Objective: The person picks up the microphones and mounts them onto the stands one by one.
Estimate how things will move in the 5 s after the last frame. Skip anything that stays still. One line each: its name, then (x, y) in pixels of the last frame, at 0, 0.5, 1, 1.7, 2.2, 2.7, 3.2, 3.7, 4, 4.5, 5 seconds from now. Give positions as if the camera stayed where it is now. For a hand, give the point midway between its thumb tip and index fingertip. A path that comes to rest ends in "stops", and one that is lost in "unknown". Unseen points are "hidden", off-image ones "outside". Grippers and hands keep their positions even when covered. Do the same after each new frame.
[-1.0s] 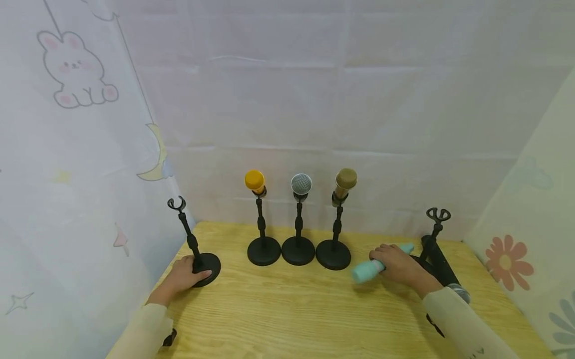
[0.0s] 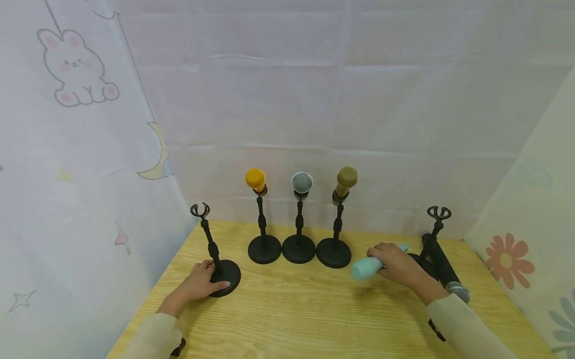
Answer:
black microphone stand: (215, 255) (228, 260) (240, 265) (258, 272) (272, 277) (286, 281) (295, 285) (305, 289) (311, 291) (319, 294) (324, 295)
light blue microphone: (377, 263) (377, 264) (378, 264) (378, 263) (376, 261) (373, 255) (367, 253) (365, 251) (363, 249) (358, 245) (353, 241)
left hand: (226, 276) (238, 282) (251, 287) (269, 295) (282, 300) (296, 305) (305, 309) (314, 314) (318, 315) (326, 317) (332, 318)
right hand: (379, 269) (379, 270) (380, 270) (380, 264) (373, 259) (371, 254) (363, 248) (358, 243) (353, 241) (346, 238) (337, 235)

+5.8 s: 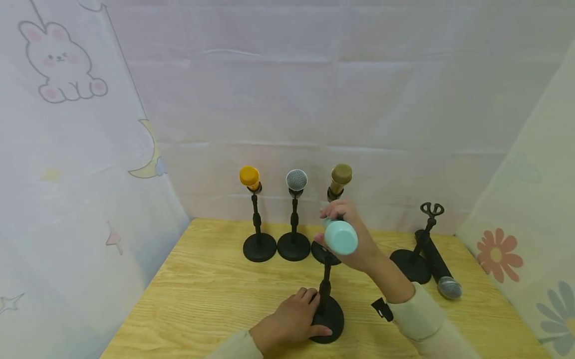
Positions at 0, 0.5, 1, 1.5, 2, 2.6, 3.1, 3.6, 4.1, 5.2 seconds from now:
light blue microphone: (339, 235) (338, 240) (333, 238) (335, 240) (337, 244) (329, 248) (336, 252) (338, 257) (337, 263) (334, 258)
right hand: (328, 229) (324, 231) (324, 231) (325, 232) (329, 232) (321, 238) (323, 241) (322, 245) (324, 250) (348, 255)

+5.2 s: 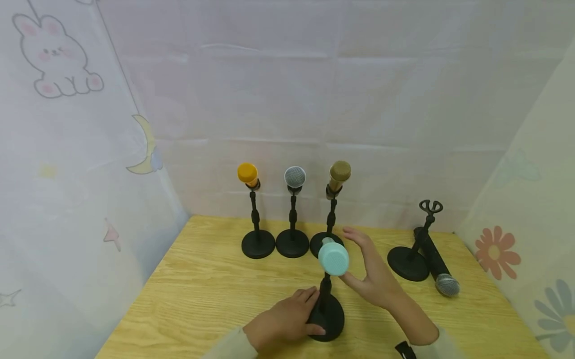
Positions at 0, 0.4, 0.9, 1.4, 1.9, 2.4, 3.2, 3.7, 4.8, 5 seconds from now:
black microphone stand: (325, 291) (325, 291) (325, 291) (326, 292) (325, 291) (323, 290) (312, 284) (304, 280) (285, 276) (282, 276)
light blue microphone: (332, 255) (332, 255) (332, 255) (332, 255) (332, 256) (329, 255) (314, 249) (303, 246) (280, 240) (276, 239)
left hand: (329, 314) (328, 314) (328, 314) (328, 314) (328, 315) (326, 314) (316, 308) (308, 306) (291, 301) (288, 300)
right hand: (346, 253) (352, 263) (339, 290) (334, 309) (333, 316) (330, 314) (320, 308) (312, 305) (296, 300) (293, 299)

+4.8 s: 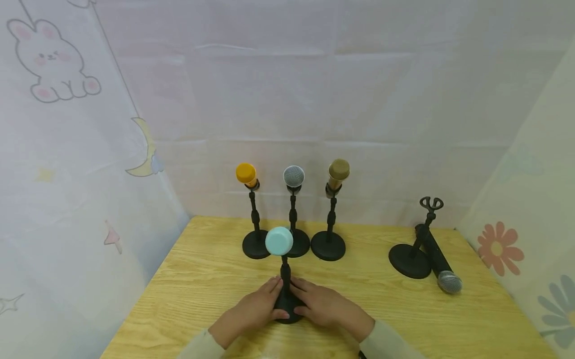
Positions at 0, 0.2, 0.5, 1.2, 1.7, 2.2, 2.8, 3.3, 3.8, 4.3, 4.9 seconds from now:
black microphone stand: (286, 276) (283, 276) (276, 274) (264, 270) (256, 268) (249, 264) (243, 261) (237, 257) (234, 254) (230, 250) (224, 244)
light blue microphone: (279, 240) (275, 239) (267, 238) (253, 235) (241, 231) (233, 228) (226, 224) (219, 219) (216, 215) (213, 210) (207, 204)
left hand: (292, 301) (289, 300) (283, 299) (273, 295) (264, 291) (258, 289) (252, 285) (247, 280) (244, 276) (240, 271) (234, 265)
right hand: (297, 300) (294, 299) (287, 298) (276, 295) unknown

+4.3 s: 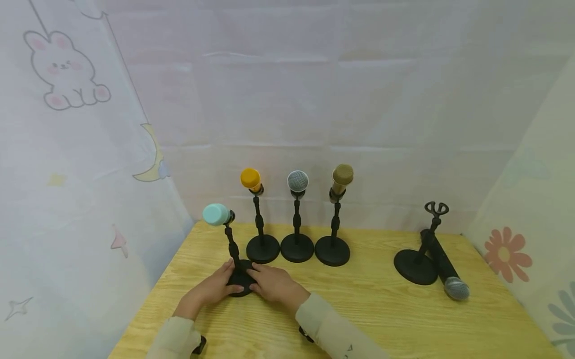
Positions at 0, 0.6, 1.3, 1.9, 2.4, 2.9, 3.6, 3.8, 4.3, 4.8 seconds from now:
black microphone stand: (234, 254) (228, 248) (223, 241) (222, 238) stops
light blue microphone: (217, 214) (211, 208) (207, 201) (205, 198) stops
left hand: (244, 275) (238, 270) (234, 262) (232, 260) (231, 259) (241, 271) (310, 276) (331, 277) (374, 281) (406, 277)
right hand: (253, 282) (268, 283) (310, 278) (338, 277) (370, 277) (408, 277) (445, 266) (449, 264) (452, 261) (452, 267)

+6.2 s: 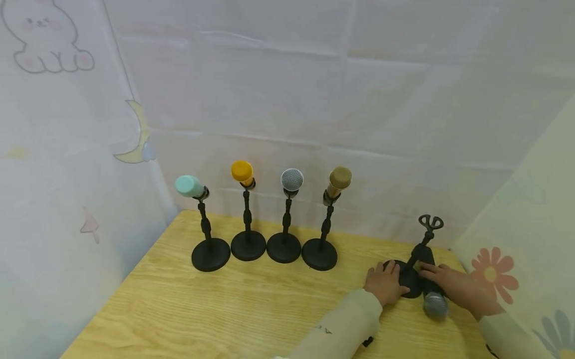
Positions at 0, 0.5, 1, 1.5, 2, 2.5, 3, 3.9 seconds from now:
black microphone stand: (414, 258) (408, 260) (399, 265) (389, 271) (382, 274) (363, 280) (349, 285) (334, 290)
black microphone with silver mesh head: (431, 283) (435, 273) (442, 264) (453, 253) (448, 244) (436, 237) (420, 238) (402, 238)
left hand: (413, 279) (405, 284) (397, 290) (387, 297) (381, 301) (364, 306) (350, 311) (336, 317)
right hand: (438, 283) (439, 277) (437, 267) (448, 252) (444, 239) (428, 236) (416, 227) (392, 234)

